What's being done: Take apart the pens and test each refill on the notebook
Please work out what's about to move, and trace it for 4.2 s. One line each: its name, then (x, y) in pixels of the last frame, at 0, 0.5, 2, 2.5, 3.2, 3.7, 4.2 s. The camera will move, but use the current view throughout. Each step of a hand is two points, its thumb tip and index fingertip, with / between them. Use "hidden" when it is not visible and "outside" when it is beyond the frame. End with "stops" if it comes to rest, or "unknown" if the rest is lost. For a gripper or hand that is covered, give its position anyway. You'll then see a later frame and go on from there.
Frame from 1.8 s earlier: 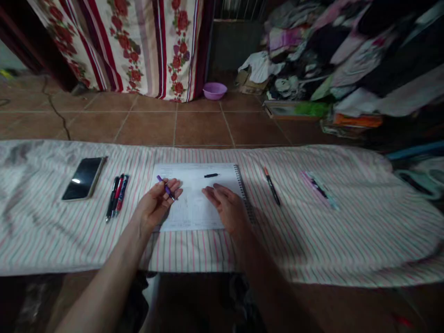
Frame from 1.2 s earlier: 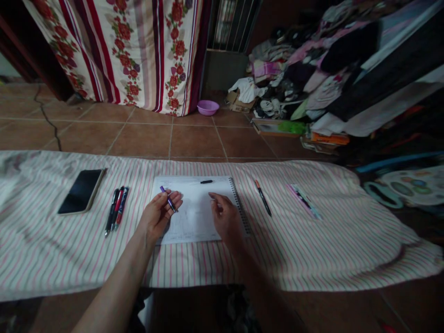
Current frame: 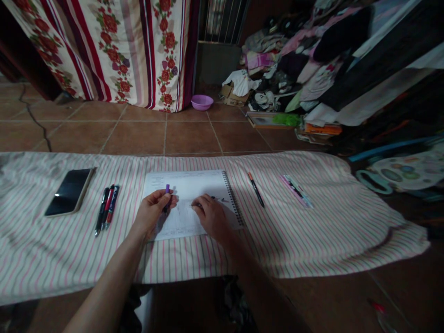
short black pen barrel piece: (212, 197) (212, 197) hidden (203, 201) (201, 199) (200, 203) (206, 194)
thin white pen refill: hidden hidden (191, 206) (193, 205) (194, 191) (190, 199) (192, 199)
left hand: (173, 195)/(173, 193) (175, 204)/(180, 198) (191, 210)/(192, 207) (188, 209)/(190, 208) (182, 203)/(181, 201) (182, 203)/(182, 202) (183, 206)/(184, 204)
right hand: (194, 206)/(192, 208) (195, 206)/(193, 208) (198, 205)/(193, 206) (206, 205)/(200, 201) (200, 203)/(196, 198) (201, 197)/(195, 199) (204, 199)/(201, 194)

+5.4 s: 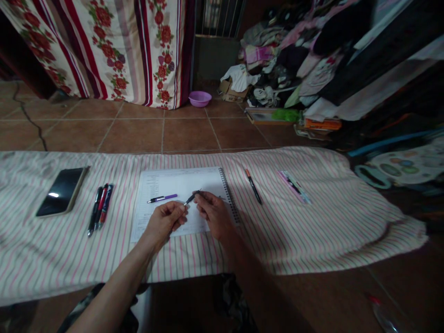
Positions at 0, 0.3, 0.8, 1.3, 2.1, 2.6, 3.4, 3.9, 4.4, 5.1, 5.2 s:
short black pen barrel piece: (191, 197) (192, 198) (197, 197) (203, 192) (229, 185) (219, 187) (191, 201) stops
left hand: (189, 206)/(188, 212) (189, 206)/(188, 212) (184, 203)/(186, 205) (177, 202)/(180, 200) (184, 209)/(185, 203) (174, 204)/(178, 201) (190, 207)/(189, 212) (190, 208)/(187, 212) (190, 208)/(188, 212) (193, 209)/(189, 207) (194, 208)/(189, 208)
right hand: (196, 196)/(194, 199) (197, 195)/(195, 197) (203, 191)/(199, 193) (208, 188)/(205, 189) (234, 182)/(234, 181) (223, 184)/(223, 183) (194, 199)/(188, 196) (195, 198)/(190, 195) (196, 197)/(192, 194) stops

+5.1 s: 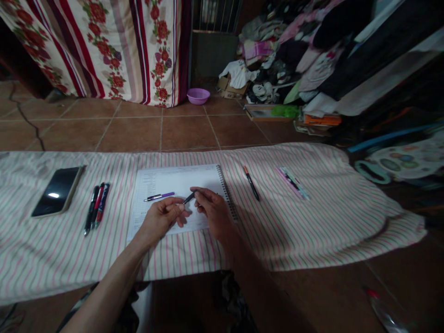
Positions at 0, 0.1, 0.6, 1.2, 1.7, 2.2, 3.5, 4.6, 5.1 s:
short black pen barrel piece: (189, 197) (189, 198) (191, 198) (193, 197) (196, 197) (198, 195) (198, 196) (200, 200) (200, 200)
left hand: (189, 206)/(186, 204) (190, 206)/(186, 206) (191, 206)/(187, 210) (191, 204)/(190, 206) (191, 206)/(189, 210) (190, 207)/(188, 212) (178, 203)/(175, 207) stops
right hand: (195, 194)/(190, 190) (195, 194)/(190, 190) (194, 194)/(194, 193) (197, 192)/(197, 191) (199, 191)/(199, 190) (202, 189)/(201, 188) (196, 198)/(194, 192) (203, 203)/(200, 199) (207, 202)/(203, 199)

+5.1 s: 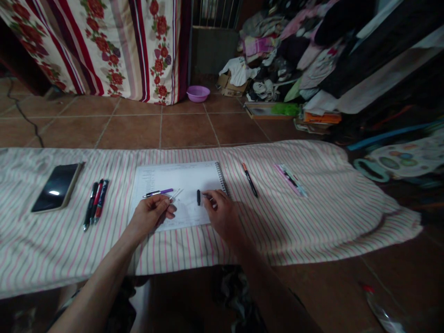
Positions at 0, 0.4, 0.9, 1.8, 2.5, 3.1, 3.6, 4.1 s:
thin white pen refill: (174, 195) (174, 195) (181, 201) (185, 201) (182, 194) (172, 193) stops
left hand: (176, 199)/(172, 204) (175, 200)/(172, 203) (183, 204)/(181, 208) (188, 204)/(185, 209) (181, 199)/(179, 205) (170, 197)/(170, 201) (172, 197)/(172, 199) (172, 197)/(170, 197)
right hand: (206, 198)/(202, 195) (200, 198)/(195, 197) (186, 200)/(186, 200) (188, 198)/(187, 200) (196, 193)/(196, 191) unknown

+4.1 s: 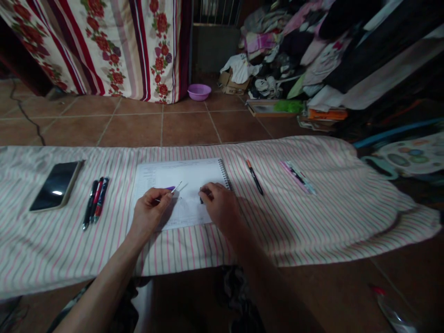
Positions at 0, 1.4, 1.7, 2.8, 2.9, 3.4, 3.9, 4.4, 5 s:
short black pen barrel piece: (201, 198) (201, 192) (200, 188) (201, 184) (200, 185) (197, 187) (195, 189) (191, 191) (189, 192)
thin white pen refill: (176, 188) (168, 184) (171, 185) (190, 196) (190, 196) (189, 197) (188, 199) (185, 198) (184, 199)
left hand: (174, 195)/(172, 195) (168, 192)/(168, 195) (170, 193)/(170, 195) (188, 202)/(186, 207) (189, 202)/(186, 208) (187, 202)/(186, 208) (188, 202)/(186, 207) (190, 200)/(186, 203) (187, 198)/(185, 197)
right hand: (201, 193)/(200, 194) (200, 196)/(202, 191) (198, 191)/(197, 188) (203, 181)/(202, 180) (202, 182)/(201, 181) (200, 183)/(200, 182) (198, 185)/(197, 184) (194, 189)/(192, 187) (191, 192)/(189, 189)

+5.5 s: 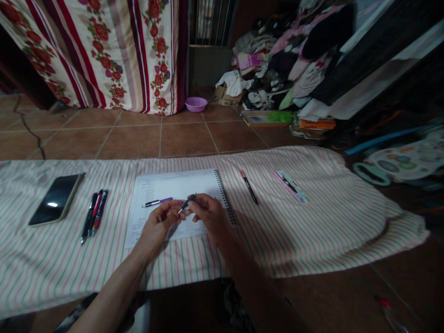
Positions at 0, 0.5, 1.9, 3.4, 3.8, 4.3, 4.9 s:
short black pen barrel piece: (187, 203) (191, 199) (205, 191) (206, 191) (204, 192) stops
thin white pen refill: (180, 211) (184, 208) (190, 202) (186, 203) stops
right hand: (188, 202)/(188, 200) (190, 203)/(188, 200) (196, 196)/(200, 197) (197, 195)/(201, 193) (194, 197)/(198, 195) (194, 198)/(197, 196) (193, 197)/(194, 194)

